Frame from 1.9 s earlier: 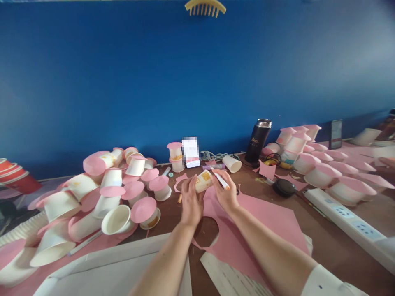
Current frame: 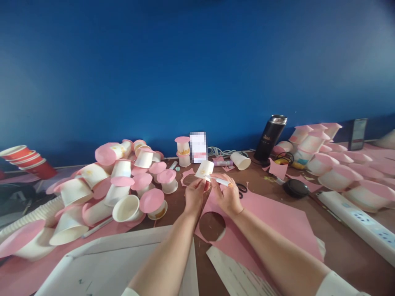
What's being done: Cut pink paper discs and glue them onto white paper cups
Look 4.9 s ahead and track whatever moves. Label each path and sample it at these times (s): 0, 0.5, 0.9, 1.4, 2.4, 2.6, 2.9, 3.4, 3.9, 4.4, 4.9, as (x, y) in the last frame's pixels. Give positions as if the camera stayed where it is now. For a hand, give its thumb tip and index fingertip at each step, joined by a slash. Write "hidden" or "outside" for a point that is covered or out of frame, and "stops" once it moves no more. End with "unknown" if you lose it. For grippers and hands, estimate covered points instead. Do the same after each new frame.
left hand: (208, 178)/(209, 185) (208, 178)/(208, 187) (207, 178)/(207, 188) (206, 179)/(208, 182) (204, 177)/(204, 180) (203, 177)/(204, 180) (204, 177)/(204, 179) (201, 177)/(201, 178) (198, 177)/(198, 178) (198, 176)/(199, 177) (205, 179)/(202, 179)

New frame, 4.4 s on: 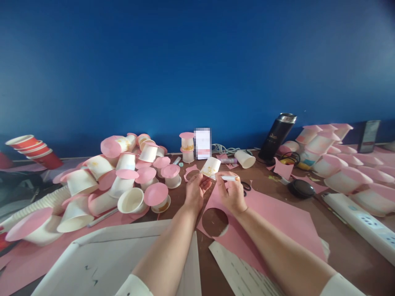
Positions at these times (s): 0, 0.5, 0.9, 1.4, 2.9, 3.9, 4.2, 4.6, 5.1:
left hand: (202, 172)/(203, 173) (209, 175)/(206, 175) (206, 174)/(204, 175) (205, 175)/(205, 175) (204, 175)/(203, 175) (211, 173)/(208, 174) (215, 176)/(216, 176) (206, 174)/(206, 174) (202, 174)/(203, 173)
right hand: (219, 176)/(215, 177) (219, 176)/(215, 175) (218, 176)/(215, 176) (218, 176)/(214, 175) (219, 175)/(215, 175) (218, 171)/(219, 170) (220, 173)/(222, 169) (219, 175)/(221, 170) (222, 175)/(218, 170)

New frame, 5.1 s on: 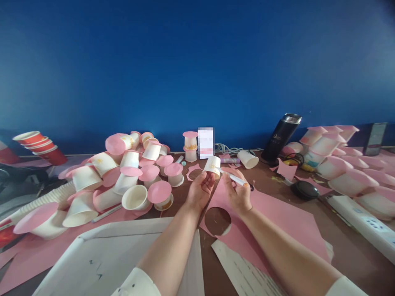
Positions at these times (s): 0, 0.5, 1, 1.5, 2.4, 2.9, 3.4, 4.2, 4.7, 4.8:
white glue pen with orange end: (235, 178) (233, 178) (232, 178) (232, 179) (231, 179) (234, 178) (233, 178) (224, 175) stops
left hand: (206, 173)/(206, 172) (208, 172)/(208, 173) (211, 171)/(209, 173) (214, 172)/(213, 175) (214, 172)/(217, 178) (217, 174)/(219, 179) (214, 173)/(218, 177) (214, 172)/(215, 175) (207, 172)/(210, 174) (205, 172)/(208, 174)
right hand: (226, 174)/(222, 170) (223, 175)/(219, 173) (222, 175)/(218, 174) (221, 176)/(217, 174) (221, 176)/(217, 174) (224, 174)/(220, 173) (224, 174)/(219, 174) (218, 178)/(216, 172) stops

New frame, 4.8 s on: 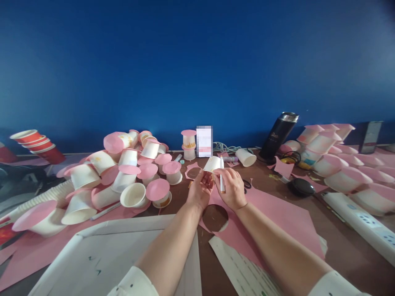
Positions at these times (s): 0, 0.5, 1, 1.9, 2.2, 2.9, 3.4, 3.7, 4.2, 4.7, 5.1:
white glue pen with orange end: (222, 173) (223, 184) (226, 185) (225, 183) (226, 183) (227, 182) stops
left hand: (203, 170)/(206, 172) (200, 171)/(201, 171) (202, 170)/(202, 171) (204, 170)/(204, 172) (206, 169)/(205, 172) (208, 169)/(209, 173) (211, 171)/(213, 174) (211, 171)/(214, 174) (212, 173)/(215, 175) (213, 174)/(216, 176) (213, 174)/(215, 179)

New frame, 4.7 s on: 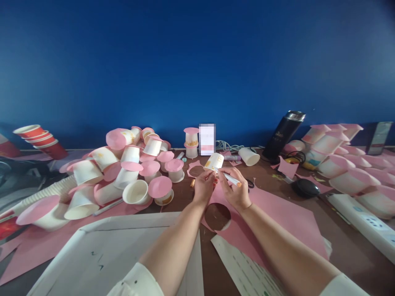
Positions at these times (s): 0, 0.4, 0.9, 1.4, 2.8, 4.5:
white glue pen with orange end: (231, 179) (232, 179) (233, 177) (232, 176) (232, 177) (241, 169)
right hand: (220, 174)/(219, 172) (220, 174)/(219, 173) (223, 173)/(221, 170) (223, 173)/(219, 171) (224, 173)/(221, 167) (235, 164)/(234, 161)

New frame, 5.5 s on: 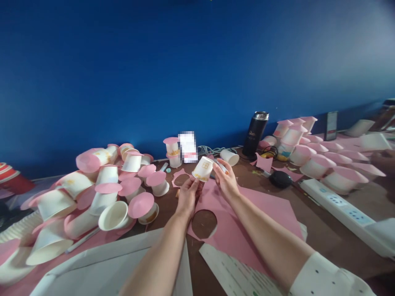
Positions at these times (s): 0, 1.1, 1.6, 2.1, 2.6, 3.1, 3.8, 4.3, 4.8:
white paper cup with yellow print: (203, 169) (212, 168) (206, 173) (183, 168) (203, 172) (203, 176) (209, 192) stops
white glue pen with orange end: (221, 165) (223, 170) (218, 169) (213, 169) (218, 167) (215, 171) (224, 169) (217, 164) (224, 153)
left hand: (200, 178)/(200, 182) (201, 181)/(196, 173) (196, 180)/(195, 177) (180, 174)/(176, 173) (193, 181)/(191, 178) (193, 176)/(191, 171) (213, 198)/(209, 177) (215, 199)/(209, 179) (209, 199)/(207, 178)
right hand: (214, 163)/(217, 159) (221, 161)/(217, 167) (215, 164)/(209, 167) (217, 165)/(214, 163) (212, 166)/(210, 160) (205, 174)/(207, 162) (217, 165)/(216, 162) (209, 160)/(209, 157) (215, 153)/(215, 148)

